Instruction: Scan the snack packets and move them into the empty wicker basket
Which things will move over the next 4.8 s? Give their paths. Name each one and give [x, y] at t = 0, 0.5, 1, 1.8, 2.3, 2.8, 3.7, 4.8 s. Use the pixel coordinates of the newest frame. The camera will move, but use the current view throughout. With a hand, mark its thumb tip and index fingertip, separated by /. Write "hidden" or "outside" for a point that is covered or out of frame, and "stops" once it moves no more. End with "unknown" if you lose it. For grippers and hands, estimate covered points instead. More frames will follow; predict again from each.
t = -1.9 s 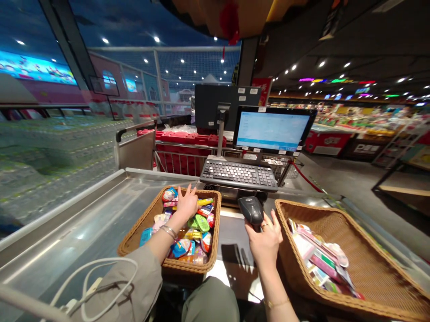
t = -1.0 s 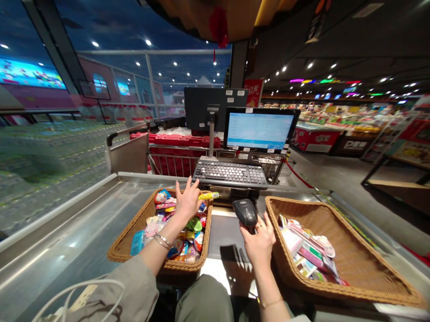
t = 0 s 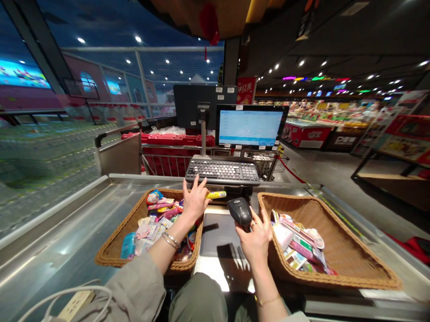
black handheld barcode scanner: [240, 212] [240, 212] [240, 213] [270, 215] [297, 222] [325, 230] [346, 237] [258, 214]
yellow candy stick pack: [216, 195] [218, 195] [220, 193] [237, 195] [254, 201] [265, 207] [291, 228] [291, 228]
left hand: [209, 198]/[209, 195] [212, 197]/[212, 195] [214, 197]/[214, 194] [231, 199]/[231, 195] [249, 202]/[249, 199] [263, 203]/[262, 202] [283, 218]/[286, 198] [205, 211]/[205, 193]
right hand: [239, 224]/[240, 220] [238, 224]/[240, 222] [239, 224]/[240, 220] [267, 226]/[271, 221] [289, 229]/[294, 229] [312, 236]/[320, 238] [330, 239]/[336, 247] [252, 224]/[259, 219]

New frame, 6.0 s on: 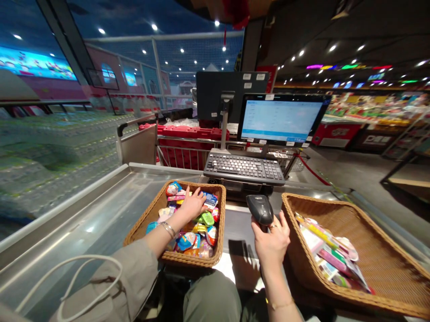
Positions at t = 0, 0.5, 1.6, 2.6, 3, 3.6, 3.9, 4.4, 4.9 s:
black handheld barcode scanner: [260, 210] [263, 212] [267, 213] [271, 214] [273, 215] [274, 217] [273, 217] [270, 217] [269, 218]
blue and red candy stick pack: [210, 198] [210, 198] [206, 203] [218, 192] [235, 195] [249, 195] stops
left hand: [207, 207]/[206, 201] [208, 205]/[203, 208] [205, 208]/[200, 204] [209, 194]/[212, 191] [227, 196]/[229, 193] [238, 196]/[241, 192] stops
right hand: [255, 219]/[259, 217] [258, 222]/[262, 219] [261, 222]/[266, 220] [267, 225]/[270, 221] [269, 227]/[274, 219] [272, 229]/[274, 224] [271, 229]/[275, 220] [269, 229]/[272, 225] [268, 231]/[270, 226]

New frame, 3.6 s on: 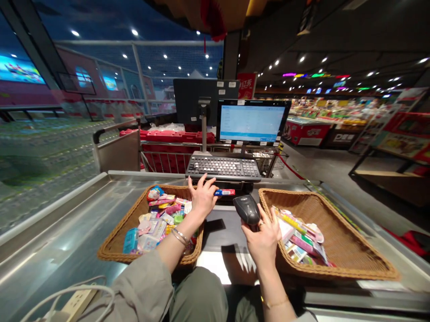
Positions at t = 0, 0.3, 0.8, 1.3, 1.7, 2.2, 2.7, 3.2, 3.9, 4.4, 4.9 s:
black handheld barcode scanner: [247, 210] [246, 211] [244, 211] [243, 212] [244, 212] [269, 212] [296, 217] [328, 227] [352, 235] [342, 231] [305, 222]
blue and red candy stick pack: [224, 192] [226, 193] [226, 192] [226, 193] [227, 193] [235, 195] [251, 198] [274, 205] [293, 219] stops
left hand: [217, 195]/[219, 191] [218, 195]/[221, 191] [217, 195]/[221, 190] [218, 196]/[222, 191] [219, 196]/[222, 191] [226, 197]/[230, 191] [244, 198]/[247, 192] [266, 203]/[271, 198] [283, 212]/[293, 199] [282, 217]/[278, 195] [245, 211]/[241, 191]
right hand: [245, 222]/[247, 217] [245, 222]/[249, 214] [243, 222]/[246, 218] [242, 224]/[244, 219] [243, 224]/[245, 218] [265, 223]/[272, 215] [288, 226]/[296, 223] [315, 233]/[327, 234] [335, 237]/[344, 242] [327, 234]/[335, 238] unknown

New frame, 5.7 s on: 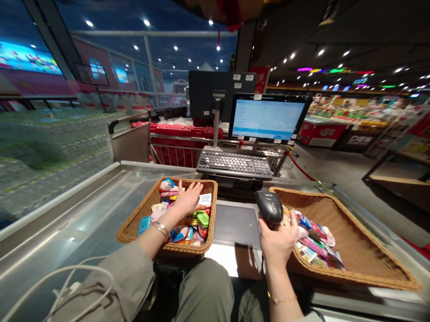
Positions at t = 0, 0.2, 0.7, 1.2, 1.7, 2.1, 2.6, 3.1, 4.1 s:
black handheld barcode scanner: [269, 207] [265, 206] [264, 206] [265, 208] [264, 207] [262, 207] [261, 207] [256, 208] [253, 209]
flat white snack packet: [204, 200] [204, 200] [204, 200] [203, 198] [204, 188] [208, 181] [224, 181] [232, 183] [233, 184]
left hand: [204, 204]/[206, 186] [203, 209]/[206, 190] [205, 211]/[206, 196] [205, 209]/[201, 193] [201, 197]/[201, 181] [203, 189]/[204, 172] [218, 189]/[220, 170] [227, 192]/[227, 172] [228, 193]/[228, 174]
right hand: [261, 216]/[270, 211] [257, 215]/[266, 209] [257, 214]/[266, 209] [258, 215]/[266, 211] [258, 215]/[265, 210] [257, 215]/[263, 210] [257, 217]/[264, 209] [255, 219]/[258, 215] [254, 222]/[254, 217]

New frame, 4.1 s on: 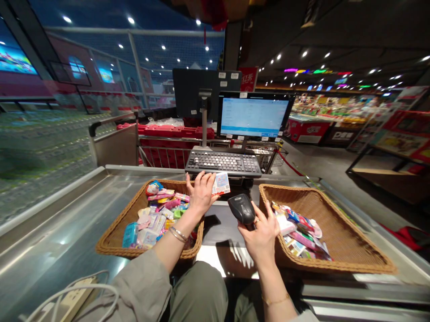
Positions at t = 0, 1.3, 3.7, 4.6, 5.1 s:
black handheld barcode scanner: [242, 208] [269, 210] [357, 234] [283, 214] [252, 206]
flat white snack packet: [221, 183] [228, 187] [311, 246] stops
left hand: [217, 193]/[216, 174] [224, 197]/[224, 177] [288, 211]/[295, 191] [220, 207]/[220, 185] [189, 206]/[192, 189]
right hand: [242, 221]/[243, 216] [265, 219]/[272, 211] [336, 235]/[356, 237] unknown

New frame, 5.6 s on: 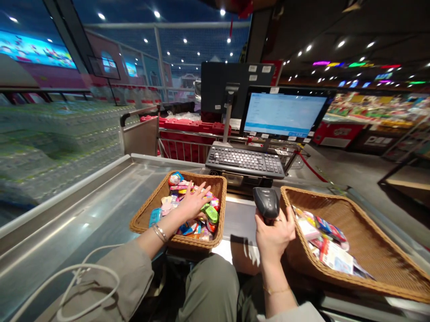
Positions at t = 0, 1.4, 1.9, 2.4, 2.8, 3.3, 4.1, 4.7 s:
green candy stick pack: hidden [200, 205] [200, 205] [215, 186] [233, 185] [239, 184] [239, 184] [245, 190]
left hand: [206, 215]/[212, 200] [202, 208]/[202, 205] [192, 205]/[198, 199] [206, 187]/[212, 183] [224, 187]/[228, 180] [229, 187]/[234, 179] [229, 186]/[234, 179] [232, 191]/[239, 182]
right hand: [259, 211]/[266, 208] [260, 211]/[266, 208] [260, 211]/[266, 208] [263, 213]/[268, 208] [262, 215]/[265, 211] [261, 217]/[263, 213] [258, 218]/[261, 208] [268, 219]/[271, 211]

